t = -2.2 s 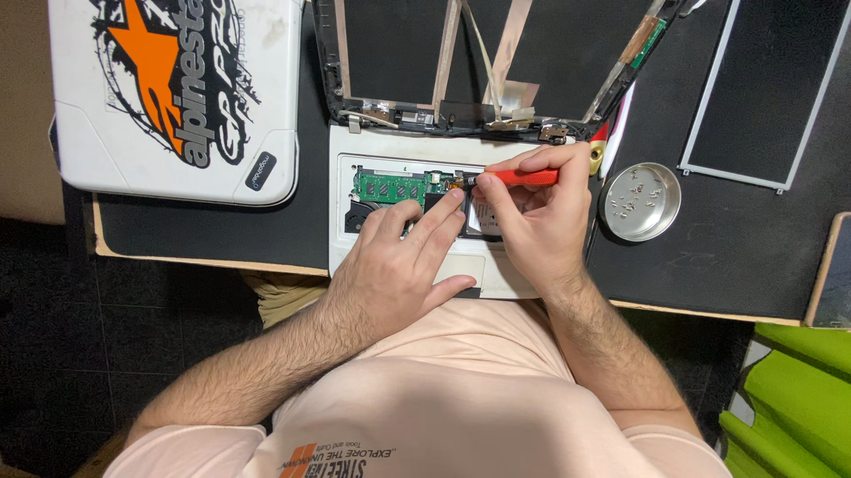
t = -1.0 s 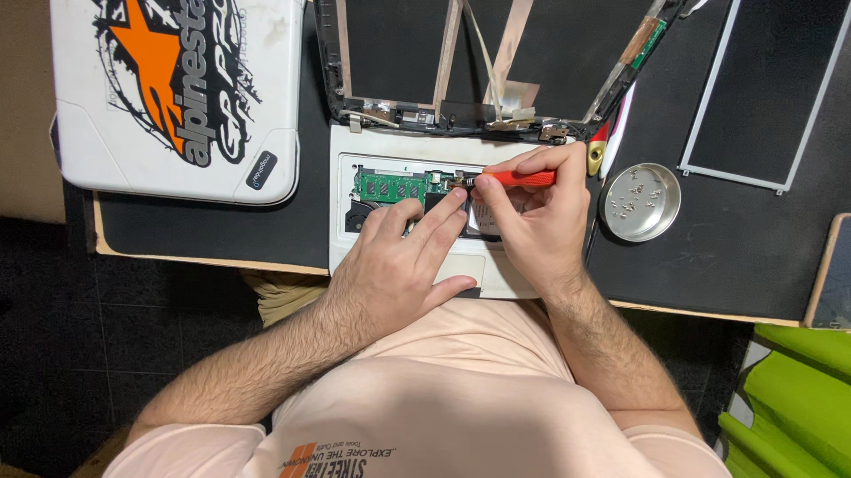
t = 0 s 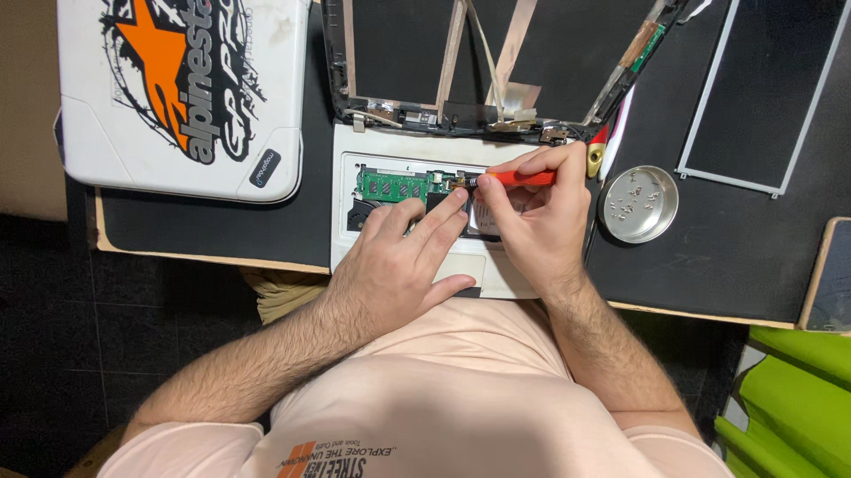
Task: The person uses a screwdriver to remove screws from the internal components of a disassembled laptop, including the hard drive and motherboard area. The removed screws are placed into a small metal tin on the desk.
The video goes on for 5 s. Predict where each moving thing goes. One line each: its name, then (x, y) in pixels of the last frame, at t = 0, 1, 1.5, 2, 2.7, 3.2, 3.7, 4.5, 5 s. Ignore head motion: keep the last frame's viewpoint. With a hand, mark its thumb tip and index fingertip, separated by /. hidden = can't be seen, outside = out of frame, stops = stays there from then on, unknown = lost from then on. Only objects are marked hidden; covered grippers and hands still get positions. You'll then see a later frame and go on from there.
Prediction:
orange-red screwdriver: (513, 178) (529, 178) (530, 178) (556, 186) (623, 238) (592, 261) (588, 268) (734, 246) (701, 225)
left hand: (473, 278)/(463, 211) (466, 270)/(454, 205) (460, 263)/(445, 212) (471, 288)/(450, 227) (422, 249)/(397, 256) (484, 269)/(480, 225) (496, 258)/(470, 239) (528, 227)/(540, 207) (527, 231)/(529, 227)
right hand: (490, 174)/(531, 169) (495, 178)/(547, 154) (497, 181)/(548, 153) (526, 178)/(589, 160) (601, 245)/(609, 237) (564, 256)/(585, 257) (544, 273)/(586, 268) (758, 237)/(706, 232) (673, 212)/(718, 213)

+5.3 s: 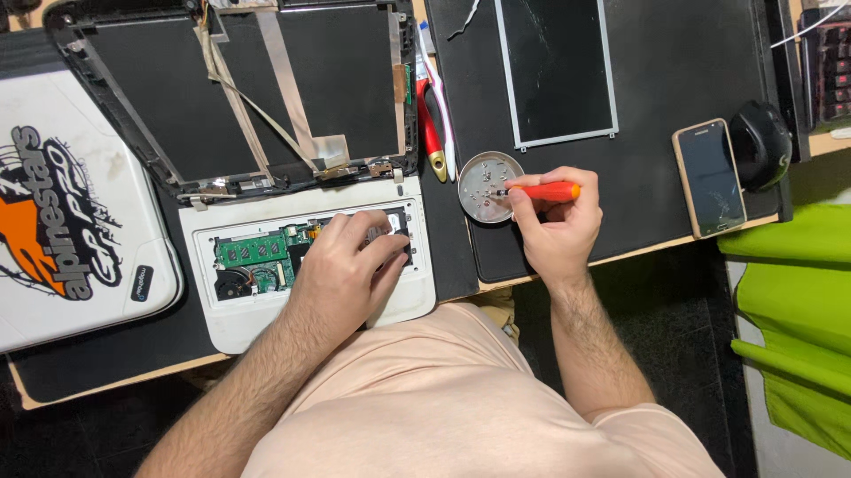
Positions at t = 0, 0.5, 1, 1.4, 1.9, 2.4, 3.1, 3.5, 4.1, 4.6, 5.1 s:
orange-red screwdriver: (537, 193) (534, 194) (500, 242) (466, 248) (462, 251) (457, 251) (456, 242) (469, 223) (467, 226) (446, 236) (439, 238)
left hand: (402, 251)/(402, 243) (405, 253)/(403, 242) (411, 266)/(397, 242) (410, 266)/(401, 255) (409, 262)/(403, 259) (414, 264)/(402, 259) (412, 279)/(403, 262) (412, 281)/(393, 265) (413, 281)/(402, 261) stops
right hand: (511, 187)/(544, 180) (510, 189)/(541, 183) (473, 242)/(509, 224) (444, 251)/(478, 227) (437, 256)/(470, 231) (432, 256)/(464, 234) (444, 248)/(491, 215) (457, 231)/(508, 190) (445, 239)/(505, 193) (435, 247)/(470, 208) (428, 247)/(456, 212)

